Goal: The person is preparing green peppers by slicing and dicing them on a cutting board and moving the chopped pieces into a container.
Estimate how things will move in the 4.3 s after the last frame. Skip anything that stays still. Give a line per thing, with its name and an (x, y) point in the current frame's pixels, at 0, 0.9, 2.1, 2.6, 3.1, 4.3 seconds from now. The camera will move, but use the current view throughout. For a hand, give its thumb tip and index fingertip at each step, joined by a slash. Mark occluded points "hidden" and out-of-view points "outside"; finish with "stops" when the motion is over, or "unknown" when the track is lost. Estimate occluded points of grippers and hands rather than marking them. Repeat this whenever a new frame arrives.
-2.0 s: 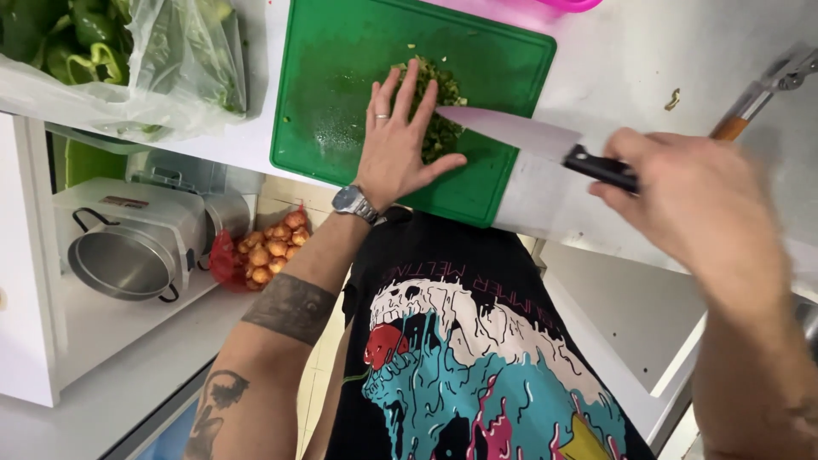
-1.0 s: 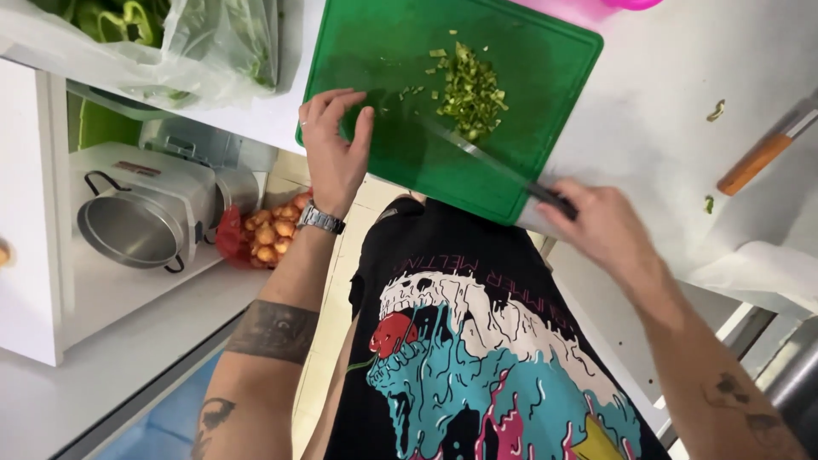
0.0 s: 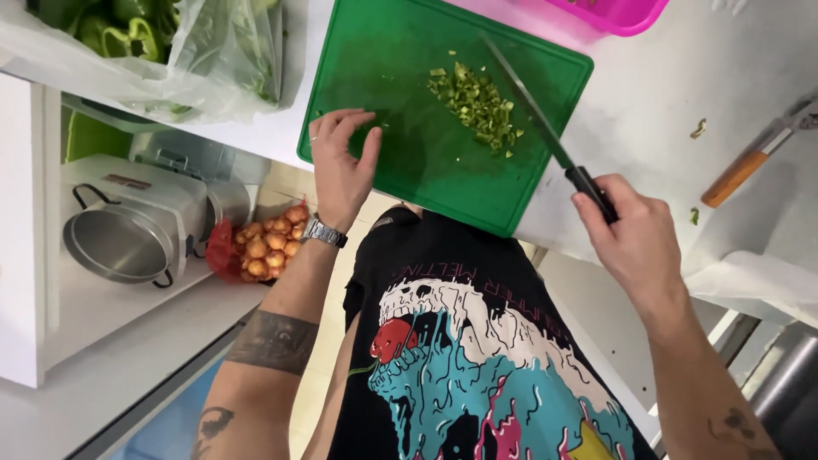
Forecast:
black-handled chef's knife: (547, 133) (401, 68) (420, 114) (411, 105) (398, 120) (394, 121)
green pepper piece: hidden outside (372, 77) (363, 74) (366, 80) (380, 92)
left hand: (376, 127)/(375, 118) (89, 23)/(139, 6) (366, 88)/(384, 37) (348, 69)/(362, 54) (353, 117)/(367, 54) (378, 107)/(389, 60)
right hand: (580, 197)/(589, 196) (413, 151)/(419, 149) (410, 178)/(423, 178) (408, 165)/(420, 172) (380, 185)/(405, 186) (374, 179)/(399, 186)

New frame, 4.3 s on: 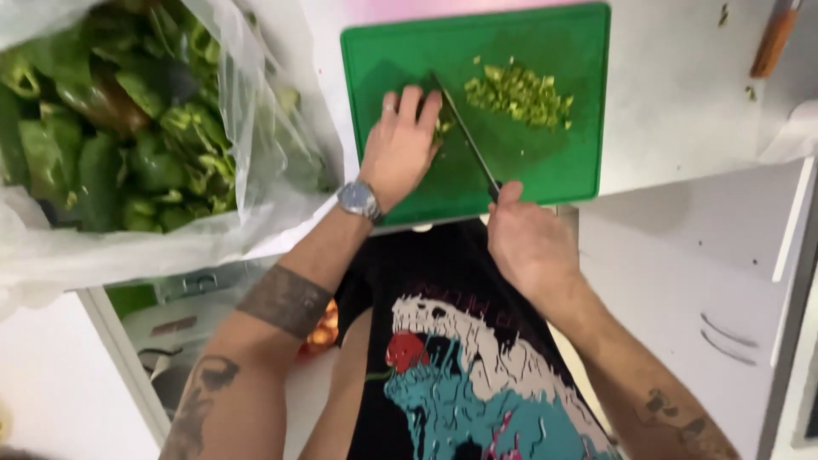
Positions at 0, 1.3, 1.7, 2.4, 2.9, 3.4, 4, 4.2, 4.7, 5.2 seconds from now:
black-handled chef's knife: (474, 152) (478, 175) (489, 182) (475, 192) (469, 180) (454, 162) (487, 228) (464, 187) (444, 162) (465, 216)
left hand: (436, 144)/(435, 98) (430, 141)/(427, 95) (431, 149)/(427, 107) (428, 151)/(422, 110) (425, 156)/(419, 114) (428, 156)/(418, 120) (417, 153)/(409, 111) stops
right hand: (487, 213)/(506, 208) (493, 245)/(514, 247) (502, 248)/(529, 253) (490, 259)/(513, 261) (483, 247)/(504, 256) (461, 223)/(480, 222) (505, 287)/(529, 297) (478, 252)/(501, 261) (460, 226)/(480, 229) (491, 276)/(509, 282)

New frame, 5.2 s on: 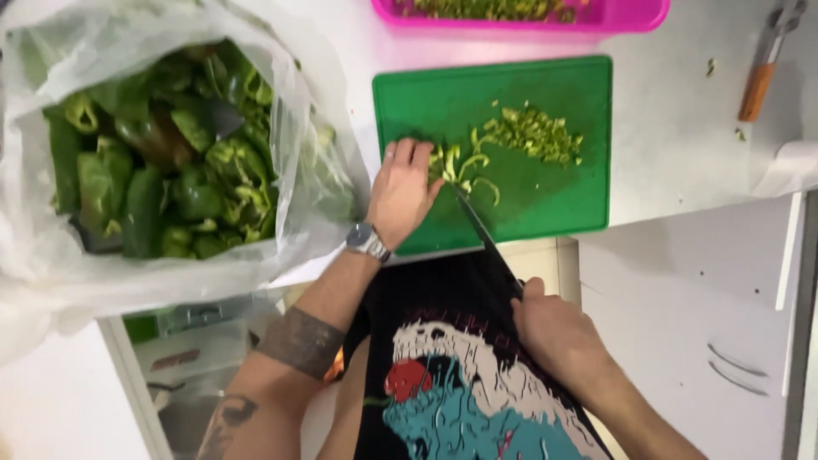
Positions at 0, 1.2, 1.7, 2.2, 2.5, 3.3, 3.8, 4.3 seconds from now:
black-handled chef's knife: (488, 243) (458, 189) (459, 185) (459, 186) (471, 214) (456, 193) (474, 221) (465, 208)
left hand: (441, 183)/(430, 147) (437, 194)/(430, 152) (442, 195)/(433, 153) (435, 183)/(436, 166) (434, 188)/(435, 165) (433, 188)/(430, 166) stops
right hand: (516, 301)/(533, 307) (480, 250)/(495, 247) (477, 250)/(495, 245) (478, 250)/(494, 245) (489, 277)/(504, 277) (479, 254)/(497, 254) (499, 289)/(519, 287) (487, 268)/(512, 271)

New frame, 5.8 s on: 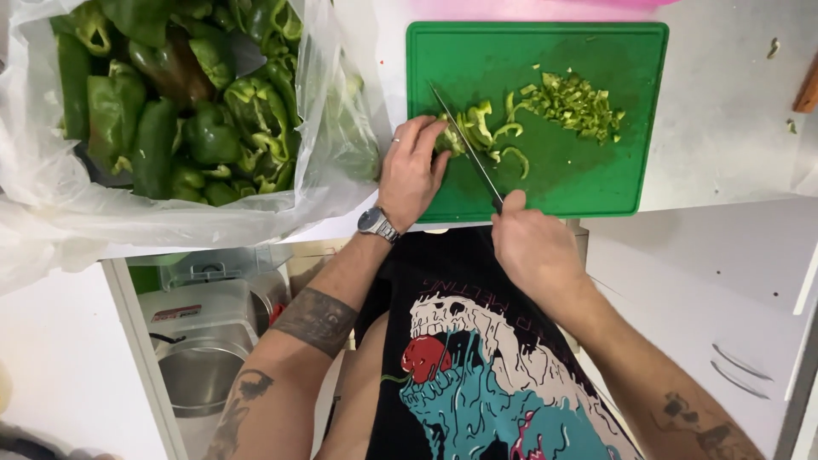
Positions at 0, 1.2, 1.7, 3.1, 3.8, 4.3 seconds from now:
black-handled chef's knife: (472, 156) (467, 159) (511, 225) (495, 200) (465, 171) (503, 226)
left hand: (448, 151)/(445, 123) (447, 153)/(441, 125) (445, 155)/(439, 126) (447, 158)/(437, 128) (447, 155)/(437, 139) (443, 155)/(437, 138)
right hand: (497, 222)/(515, 216) (493, 224)/(514, 219) (553, 293)/(579, 298) (512, 271)/(543, 279) (492, 232)/(509, 228) (532, 294)/(563, 297)

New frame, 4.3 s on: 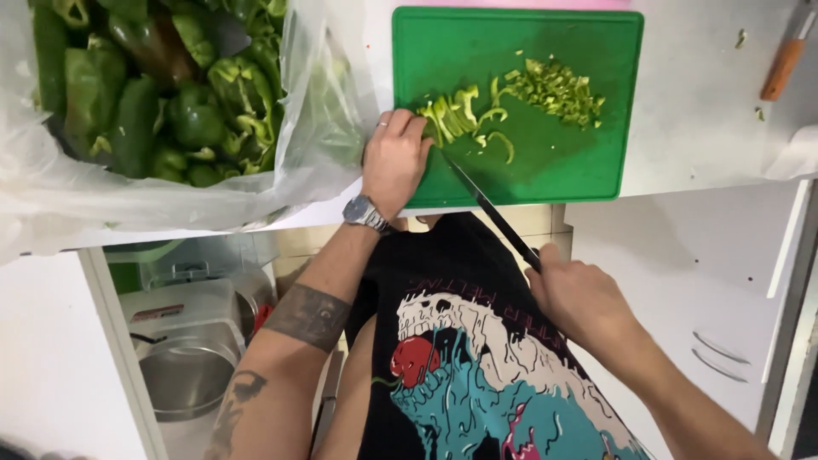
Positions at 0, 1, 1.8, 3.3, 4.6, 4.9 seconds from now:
black-handled chef's knife: (491, 211) (513, 50) (592, 46) (536, 99) (494, 109) (489, 106)
green pepper piece: (451, 116) (474, 102) (504, 93) (492, 100) (478, 111) (479, 107)
left hand: (432, 142)/(425, 125) (472, 132)/(465, 121) (506, 120)/(502, 114) (484, 125)/(480, 75) (491, 126)/(456, 91) (483, 124)/(458, 92)
right hand: (520, 276)/(550, 280) (480, 132)/(506, 120) (585, 114)/(596, 118) (562, 150)/(577, 146) (533, 154)/(555, 154) (529, 155)/(551, 153)

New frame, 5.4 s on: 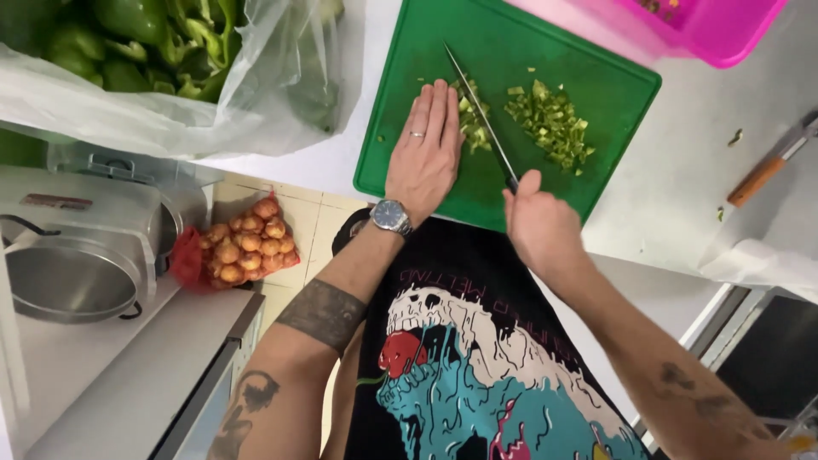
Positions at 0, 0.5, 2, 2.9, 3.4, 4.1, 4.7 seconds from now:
black-handled chef's knife: (487, 128) (479, 119) (464, 116) (462, 135) (458, 119) (445, 133) (441, 131)
left hand: (464, 130)/(453, 91) (461, 131)/(452, 93) (442, 142)/(447, 97) (456, 134)/(443, 93) (424, 128)/(438, 76) (401, 110)/(440, 57) (389, 93)/(438, 55)
right hand: (505, 193)/(524, 199) (499, 183)/(523, 189) (469, 170)/(488, 169) (475, 202)/(492, 209) (462, 182)/(481, 179) (445, 191)/(463, 196) (439, 188)/(460, 193)

